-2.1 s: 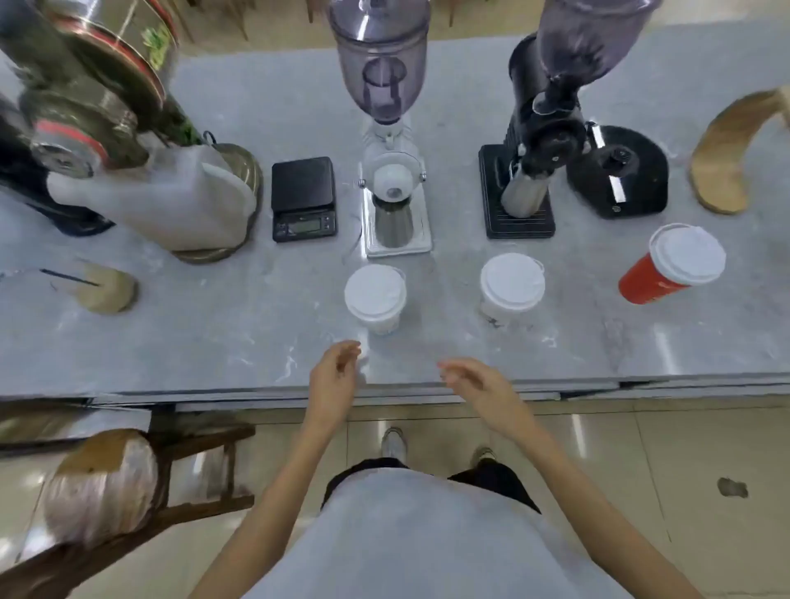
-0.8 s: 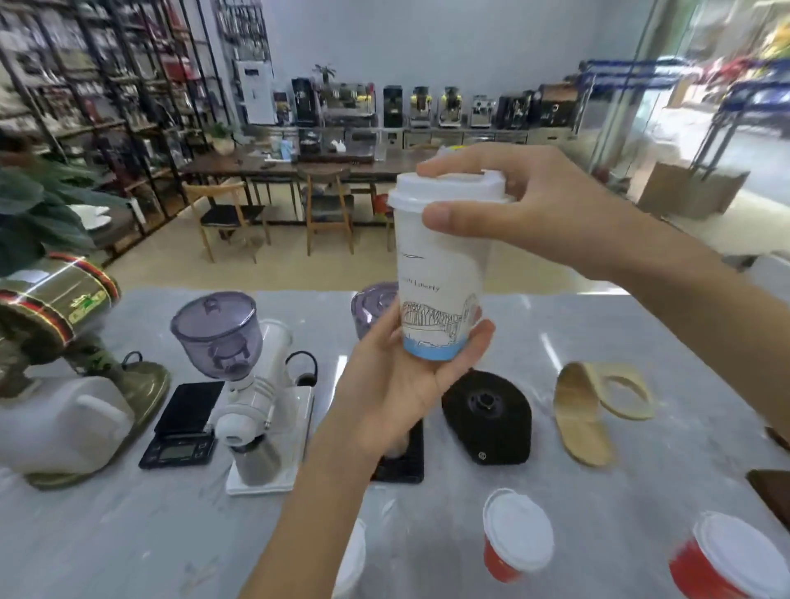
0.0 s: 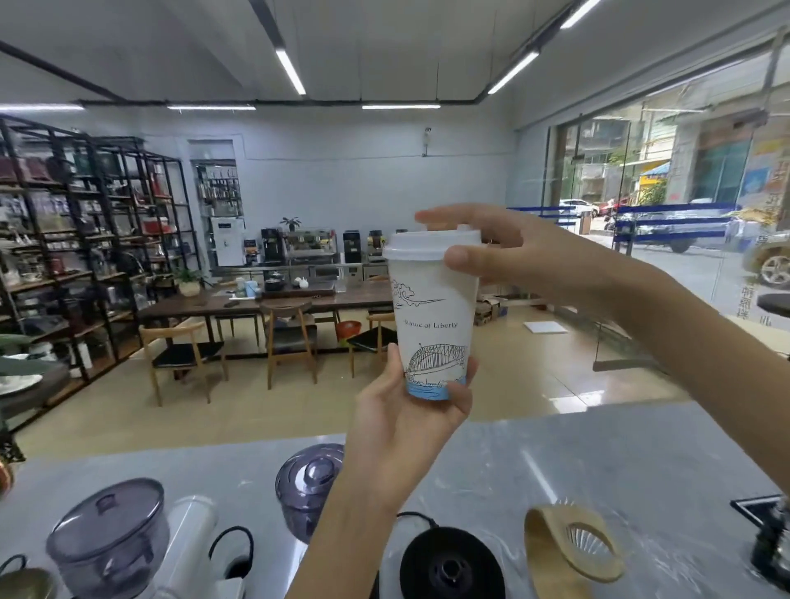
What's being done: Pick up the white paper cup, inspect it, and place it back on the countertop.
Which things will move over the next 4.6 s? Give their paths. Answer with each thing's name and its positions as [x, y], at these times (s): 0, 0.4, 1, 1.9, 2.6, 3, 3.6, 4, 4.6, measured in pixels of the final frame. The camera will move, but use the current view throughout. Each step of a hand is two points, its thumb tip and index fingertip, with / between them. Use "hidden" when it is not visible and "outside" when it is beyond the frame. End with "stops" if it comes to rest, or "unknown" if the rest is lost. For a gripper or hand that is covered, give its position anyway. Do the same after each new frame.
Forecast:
white paper cup with lid: [434, 311] [446, 274] [450, 279] [450, 278] [450, 268] [460, 275] [461, 284] [462, 314] [341, 344]
left hand: [406, 351]/[440, 335] [441, 316]/[414, 298] [423, 309]/[464, 303] [465, 325]/[444, 295] [444, 323]/[456, 299] [479, 329]/[432, 300] [431, 322]/[468, 308] [439, 345]/[471, 328] [337, 375]/[339, 353]
right hand: [442, 256]/[420, 219] [436, 221]/[436, 192] [449, 234]/[441, 202] [446, 250]/[439, 198] [468, 232]/[468, 165] [461, 237]/[466, 186] [473, 246]/[467, 184] [461, 277]/[454, 214] [316, 318]/[350, 242]

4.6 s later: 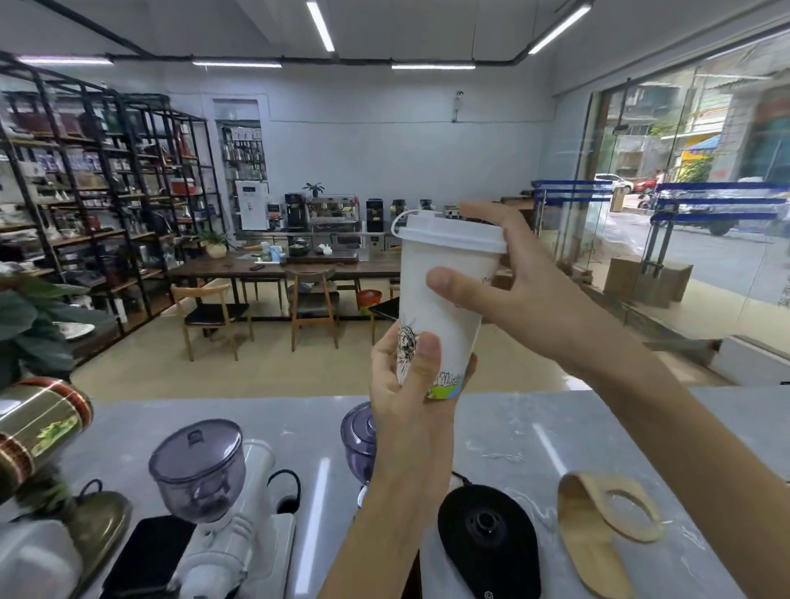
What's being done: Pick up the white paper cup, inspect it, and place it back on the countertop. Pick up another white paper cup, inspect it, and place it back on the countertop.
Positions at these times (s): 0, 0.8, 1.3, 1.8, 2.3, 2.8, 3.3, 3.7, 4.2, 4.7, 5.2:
white paper cup with lid: [444, 303] outside outside stops
white paper cup with lid: hidden outside outside outside outside [462, 438] [546, 187] [572, 187] [582, 179] [582, 199] [590, 198]
left hand: [448, 331]/[423, 313] outside outside outside outside [446, 464]/[440, 442] [517, 215]/[560, 223] [537, 219]/[590, 223] [584, 229]/[532, 203] [535, 234]/[579, 223] [571, 250]/[530, 231]
right hand: [436, 274]/[456, 203] outside outside outside outside [454, 438]/[453, 359] [556, 145]/[542, 104] [590, 146]/[571, 100] [606, 149]/[610, 58] [607, 165]/[586, 116] [619, 160]/[620, 93]

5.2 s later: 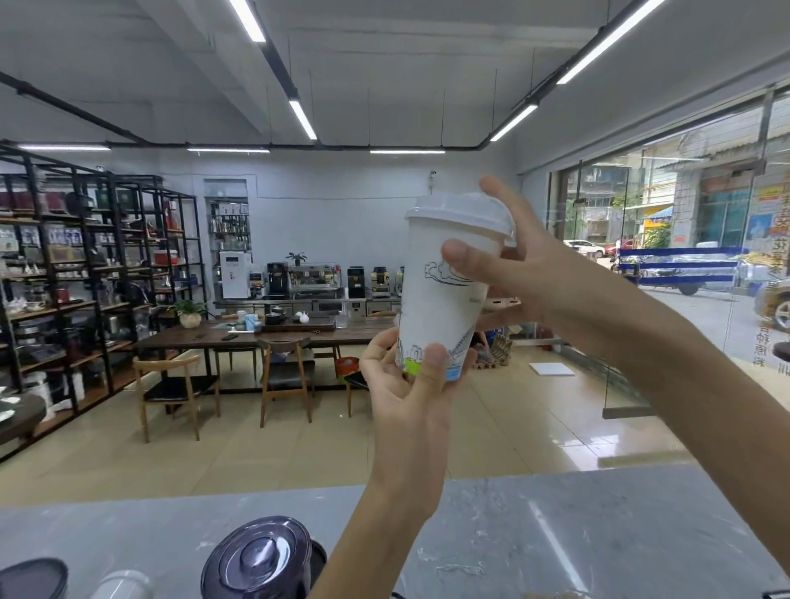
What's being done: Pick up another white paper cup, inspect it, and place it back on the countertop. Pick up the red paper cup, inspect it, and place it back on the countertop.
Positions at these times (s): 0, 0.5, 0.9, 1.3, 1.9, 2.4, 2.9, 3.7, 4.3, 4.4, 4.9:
white paper cup with lid: [447, 287] [451, 294] [461, 284] [453, 296] [390, 301] [186, 416] outside outside outside outside hidden
red paper cup with lid: outside outside outside outside outside outside outside outside outside outside [570, 412]
left hand: [434, 344]/[406, 318] [414, 342]/[469, 339] [459, 350]/[421, 325] [415, 345]/[457, 319] [345, 354]/[400, 332] [146, 502]/[208, 416] outside outside outside outside [544, 450]/[588, 460]
right hand: [449, 249]/[472, 178] [448, 255]/[459, 201] [455, 237]/[488, 184] [451, 248]/[464, 214] [384, 239]/[434, 188] [154, 364]/[246, 277] unknown

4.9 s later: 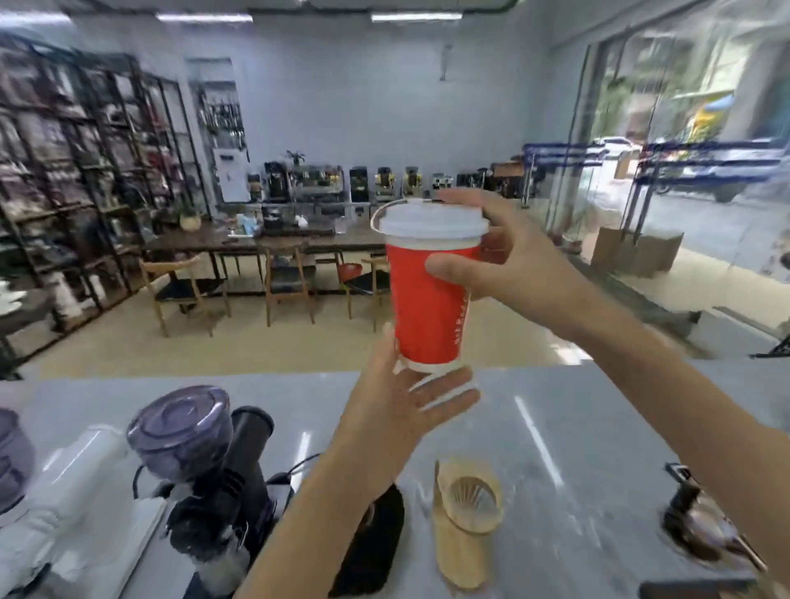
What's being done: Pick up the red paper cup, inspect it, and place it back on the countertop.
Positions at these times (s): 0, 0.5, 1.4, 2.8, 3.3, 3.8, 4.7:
red paper cup with lid: [431, 287] [505, 139] [532, 143] [540, 175] [544, 177] [513, 199] outside
left hand: [401, 322]/[449, 333] [469, 180]/[528, 188] [508, 185]/[494, 177] [500, 215]/[548, 215] [498, 211]/[535, 211] [465, 236]/[502, 224] outside
right hand: [428, 261]/[437, 195] [515, 85]/[519, 33] [532, 112]/[572, 43] [556, 135]/[557, 78] [562, 115]/[566, 56] [544, 144]/[552, 76] outside

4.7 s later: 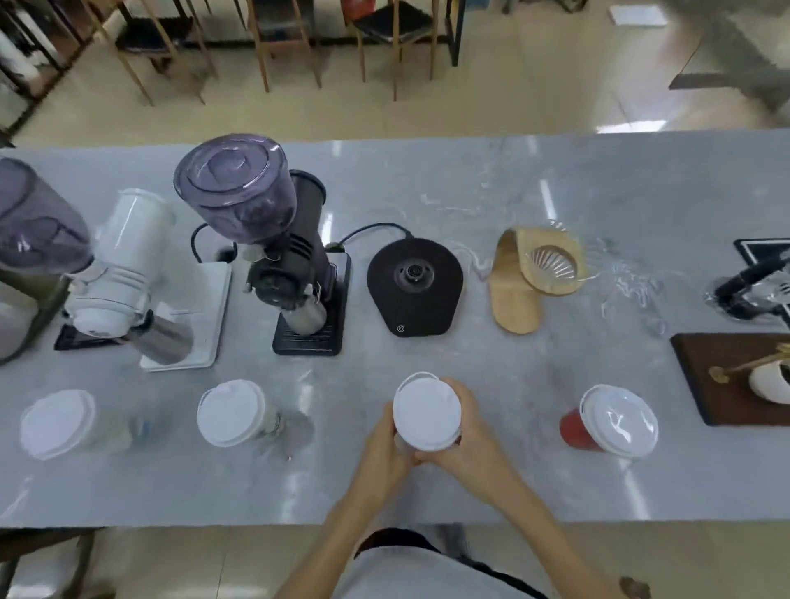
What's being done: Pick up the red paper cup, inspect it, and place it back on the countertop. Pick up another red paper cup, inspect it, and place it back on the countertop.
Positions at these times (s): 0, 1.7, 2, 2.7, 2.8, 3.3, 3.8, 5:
red paper cup with lid: [607, 424] outside outside outside outside outside outside outside
left hand: [432, 439]/[417, 392] [786, 100]/outside outside outside outside outside outside outside
right hand: [404, 457]/[434, 386] outside unknown

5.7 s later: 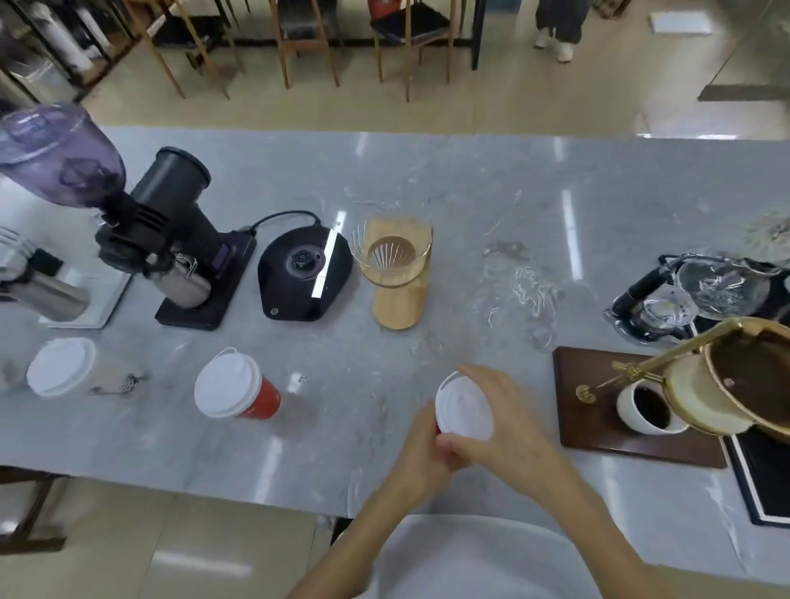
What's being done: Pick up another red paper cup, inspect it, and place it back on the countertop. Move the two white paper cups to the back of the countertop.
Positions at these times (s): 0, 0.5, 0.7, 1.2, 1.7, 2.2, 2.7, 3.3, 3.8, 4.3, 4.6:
white paper cup with lid: hidden hidden hidden outside outside outside outside [279, 112] [287, 158] [283, 178] [283, 178]
white paper cup with lid: [79, 369] [79, 369] [79, 369] [79, 369] [79, 369] [66, 367] outside [340, 91] [340, 143] [334, 151] [334, 151]
red paper cup with lid: [460, 414] [470, 401] [478, 399] [502, 404] [502, 404] [502, 404] [502, 404] [502, 404] hidden hidden hidden
left hand: [481, 437]/[485, 409] [479, 418]/[475, 382] [443, 431]/[434, 382] [105, 402]/[61, 434] outside outside outside [292, 79]/[283, 38] [294, 157]/[289, 129] [287, 173]/[286, 124] [279, 128]/[283, 121]
right hand: [437, 443]/[452, 366] [437, 425]/[453, 362] [438, 406]/[454, 362] [146, 377]/[147, 392] outside [48, 393]/[61, 337] outside/[6, 302] [319, 77]/[328, 33] [332, 151]/[340, 126] [322, 173]/[330, 128] [326, 118]/[333, 107]

